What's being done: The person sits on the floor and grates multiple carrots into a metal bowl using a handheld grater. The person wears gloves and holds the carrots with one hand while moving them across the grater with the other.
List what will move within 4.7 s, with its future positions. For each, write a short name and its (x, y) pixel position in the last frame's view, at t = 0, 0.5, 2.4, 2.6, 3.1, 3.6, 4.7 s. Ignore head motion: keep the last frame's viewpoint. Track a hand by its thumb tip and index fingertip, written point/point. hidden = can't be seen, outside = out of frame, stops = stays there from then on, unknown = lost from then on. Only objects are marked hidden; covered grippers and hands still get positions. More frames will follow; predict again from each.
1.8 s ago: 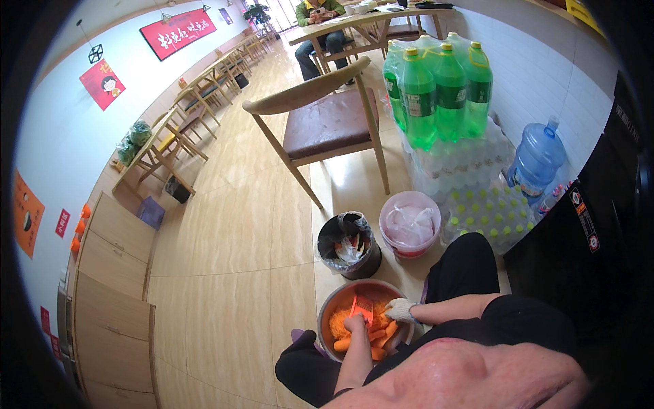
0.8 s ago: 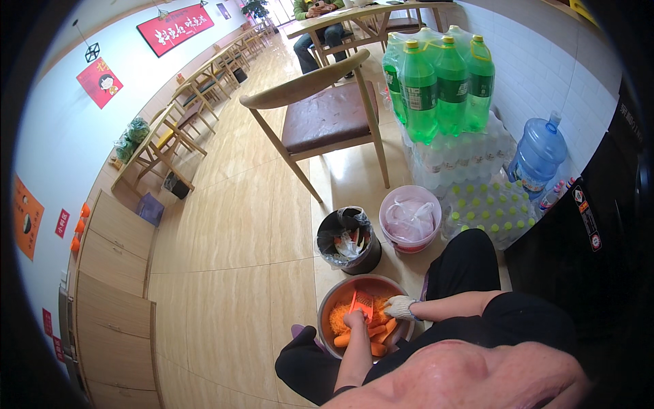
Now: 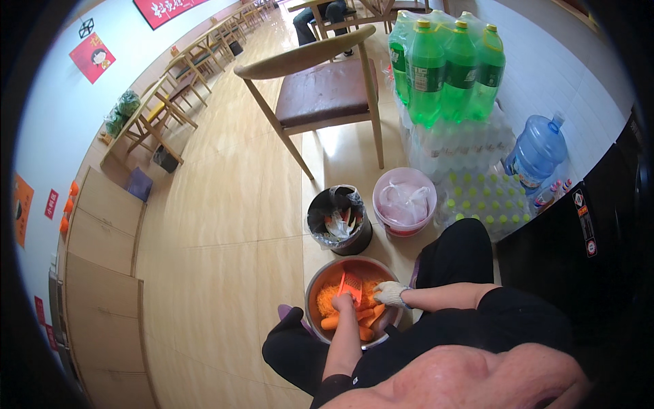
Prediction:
orange plastic handheld grater: (350, 287) (351, 291) (347, 291) (350, 292) (340, 293) (371, 299) (349, 297)
short peeled carrot piece: (376, 289) (366, 277) (353, 295) (352, 276) (383, 275) (379, 278) (373, 282)
left hand: (348, 292)/(346, 293) (349, 295)/(347, 297) (350, 300)/(347, 304) (352, 300)/(349, 304) (326, 298)/(331, 297) (354, 299)/(359, 300) (338, 297)/(341, 300)
right hand: (376, 299)/(374, 293) (365, 278)/(365, 270) (350, 291)/(349, 283) (354, 278)/(354, 272) (383, 277)/(382, 268) (380, 281)/(378, 272) (371, 286)/(369, 275)

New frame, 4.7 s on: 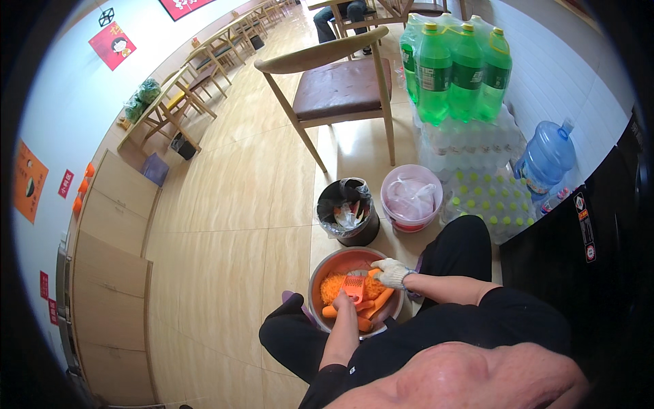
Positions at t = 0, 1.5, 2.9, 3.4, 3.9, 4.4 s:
short peeled carrot piece: (375, 272) (373, 277) (376, 278) (370, 268) (361, 271) (356, 265)
left hand: (341, 287)/(344, 289) (353, 285)/(350, 284) (356, 281)/(354, 281) (354, 282)/(351, 285) (353, 286)/(354, 291) (352, 286)/(353, 292)
right hand: (373, 275)/(372, 265) (371, 279)/(370, 275) (376, 281)/(374, 274) (367, 268)/(369, 261) (358, 270)/(362, 263) (352, 265)/(357, 263)

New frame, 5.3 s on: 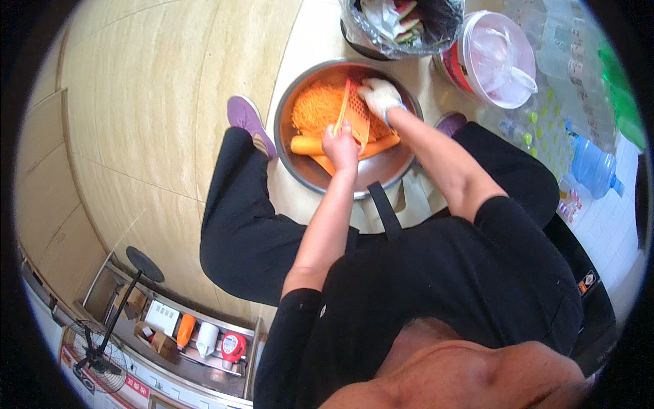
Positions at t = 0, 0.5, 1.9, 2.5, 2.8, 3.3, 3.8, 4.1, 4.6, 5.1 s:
short peeled carrot piece: (363, 90) (363, 91) (365, 92) (363, 113) (364, 92) (375, 100) (363, 93) (363, 91) (363, 88) (400, 104)
right hand: (360, 90)/(365, 81) (364, 84)/(360, 83) (365, 96)/(366, 82) (364, 116)/(362, 102) (365, 87)/(365, 77) (375, 109)/(372, 83) (362, 96)/(363, 79) (360, 94)/(361, 81) (362, 91)/(359, 79) (418, 105)/(393, 84)

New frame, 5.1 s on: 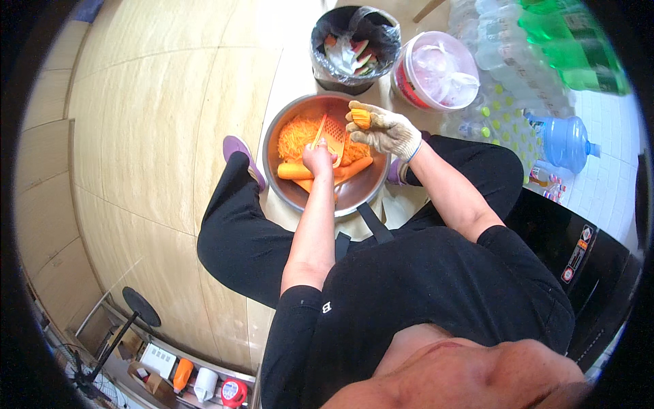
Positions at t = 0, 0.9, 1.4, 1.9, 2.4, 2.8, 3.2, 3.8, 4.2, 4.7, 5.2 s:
orange plastic handheld grater: (330, 137) (326, 145) (328, 157) (304, 132) (332, 147) (335, 142) (319, 143) (322, 139) (324, 138) stops
short peeled carrot piece: (361, 119) (359, 130) (369, 110) (391, 106) (385, 108) (375, 108) (374, 115) (367, 115) (370, 115) (369, 117) (368, 121)
left hand: (322, 137)/(321, 145) (321, 145)/(319, 146) (311, 154)/(316, 157) (286, 140)/(290, 137) (317, 149)/(319, 147) (317, 142)/(321, 141) (305, 146)/(308, 148) (313, 142)/(314, 145) (316, 138)/(317, 143) (320, 138)/(321, 144) (322, 137)/(323, 144)
right hand: (374, 116)/(354, 105) (364, 140)/(352, 111) (371, 123)/(361, 100) (395, 110)/(386, 87) (388, 111)/(378, 87) (377, 118)/(365, 94) (377, 121)/(364, 95) (370, 126)/(359, 99) (372, 126)/(362, 99) (372, 130)/(361, 100) (370, 131)/(359, 103)

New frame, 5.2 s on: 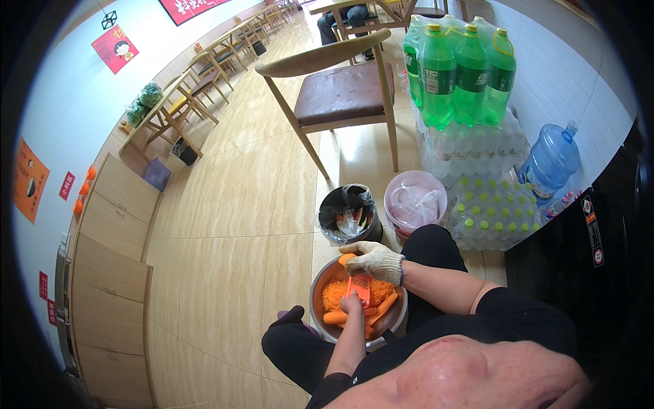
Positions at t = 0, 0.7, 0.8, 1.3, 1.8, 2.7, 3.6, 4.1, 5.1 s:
short peeled carrot piece: (347, 260) (346, 262) (346, 263) (344, 265) (345, 266) (346, 268) (343, 277) (339, 281) (341, 283)
right hand: (346, 264)/(342, 252) (346, 266)/(340, 254) (346, 266)/(340, 254) (345, 266)/(339, 258) (344, 262)/(339, 258) (346, 272)/(338, 259) (343, 280)/(337, 271) (339, 285)/(335, 275) (341, 288)/(336, 276)

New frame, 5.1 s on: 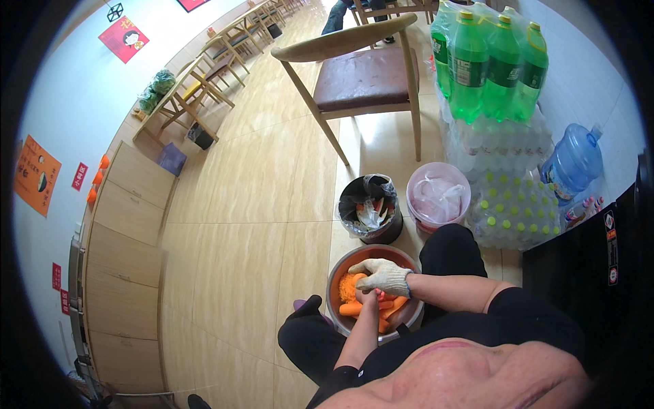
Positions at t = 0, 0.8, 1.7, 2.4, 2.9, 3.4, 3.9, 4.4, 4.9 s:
orange plastic handheld grater: (378, 291) (379, 293) (379, 295) (379, 295) (377, 293) (380, 291) (376, 273) (374, 274) (370, 271)
short peeled carrot piece: (360, 279) (360, 280) (361, 281) (360, 280) (361, 281) (362, 280) (374, 275) (364, 284) (365, 283)
right hand: (360, 285)/(355, 271) (360, 287)/(355, 272) (360, 287)/(355, 274) (360, 287)/(353, 274) (362, 286)/(354, 274) (364, 285)/(355, 273) (373, 277)/(367, 266) (365, 287)/(359, 278) (364, 286)/(357, 277)

